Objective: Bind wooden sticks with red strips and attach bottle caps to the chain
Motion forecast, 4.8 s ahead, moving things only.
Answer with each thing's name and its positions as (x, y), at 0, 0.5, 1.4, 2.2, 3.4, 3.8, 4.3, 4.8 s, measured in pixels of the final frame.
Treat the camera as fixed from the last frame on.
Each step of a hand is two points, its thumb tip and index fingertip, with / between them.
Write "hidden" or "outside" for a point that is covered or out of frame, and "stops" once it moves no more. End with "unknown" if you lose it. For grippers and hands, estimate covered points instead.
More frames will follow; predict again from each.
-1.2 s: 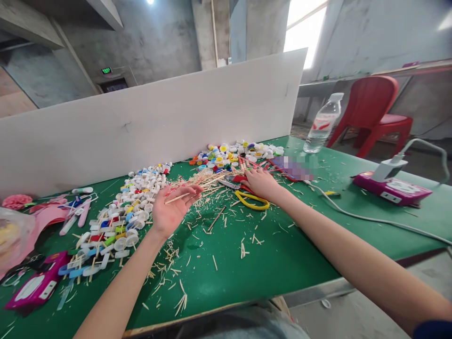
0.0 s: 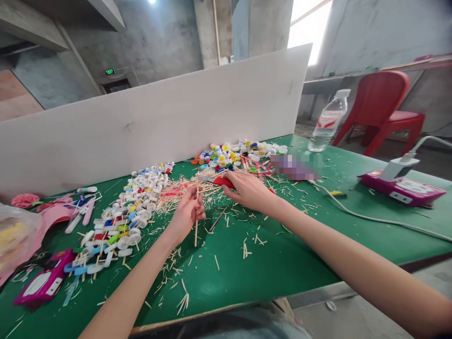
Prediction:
long wooden stick: (197, 213) (195, 219) (197, 234) (198, 234) (199, 238) stops
red utility knife: (223, 182) (218, 188) (209, 196) (210, 192) (215, 192) stops
left hand: (203, 203)/(204, 189) (203, 193)/(204, 193) (212, 195)/(207, 201) (215, 194)/(209, 200) (215, 197)/(208, 209) (217, 197)/(210, 205) (216, 197)/(211, 207) (216, 197)/(207, 209)
right hand: (224, 186)/(225, 183) (222, 194)/(216, 188) (209, 199)/(213, 198) (211, 196)/(215, 193) (214, 194)/(222, 194) (211, 199)/(216, 197) stops

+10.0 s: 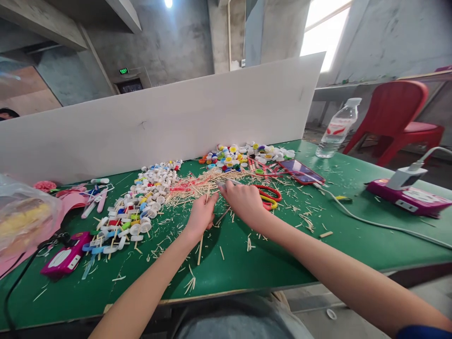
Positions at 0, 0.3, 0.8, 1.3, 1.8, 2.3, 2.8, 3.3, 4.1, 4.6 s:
red utility knife: (222, 186) (218, 190) (218, 195) (218, 193) (217, 196) (217, 194) stops
right hand: (223, 187)/(231, 190) (218, 189)/(225, 190) (219, 195)/(224, 197) (220, 195)/(223, 194) (218, 197)/(224, 197) (219, 196)/(224, 195) (225, 194)/(226, 195) (216, 194)/(223, 194) (224, 193)/(228, 195) (217, 193)/(224, 193)

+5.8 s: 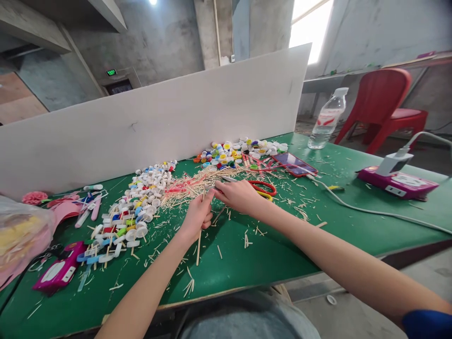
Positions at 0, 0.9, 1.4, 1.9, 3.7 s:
red utility knife: (216, 187) (219, 181) (214, 194) (223, 179) (219, 182)
right hand: (213, 190)/(220, 190) (218, 184)/(227, 184) (215, 196)/(220, 194) (222, 182)/(231, 183) (219, 185)/(226, 185)

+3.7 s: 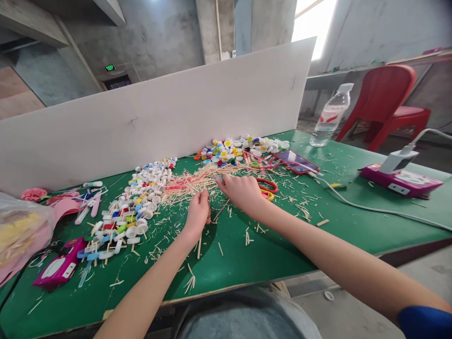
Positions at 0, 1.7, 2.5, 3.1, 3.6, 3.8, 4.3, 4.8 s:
red utility knife: (220, 180) (214, 188) (215, 190) (215, 188) (215, 184) (215, 189) (229, 193) (216, 189)
right hand: (220, 182)/(227, 182) (215, 189)/(221, 189) (215, 192)/(221, 191) (218, 189)/(223, 190) (215, 184)/(222, 185) (213, 191)/(219, 191) (213, 191)/(219, 189) (212, 188)/(222, 189)

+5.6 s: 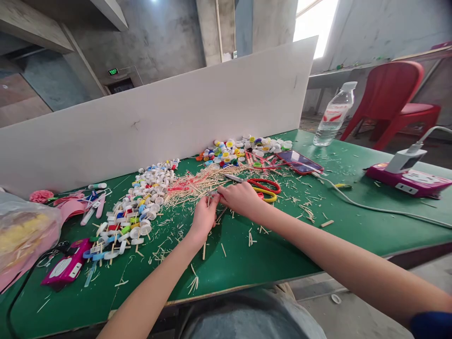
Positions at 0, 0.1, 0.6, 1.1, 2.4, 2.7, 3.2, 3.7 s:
long wooden stick: (206, 228) (206, 228) (206, 228) (203, 222) (198, 206) (199, 202) (202, 187) (205, 187)
red utility knife: (233, 195) (236, 196) (243, 201) hidden (258, 186) stops
left hand: (220, 192)/(216, 203) (219, 192)/(215, 203) (218, 189)/(213, 204) (211, 187)/(209, 200) (206, 180)/(209, 190) stops
right hand: (218, 195)/(224, 194) (219, 195)/(225, 195) (228, 192)/(227, 194) unknown

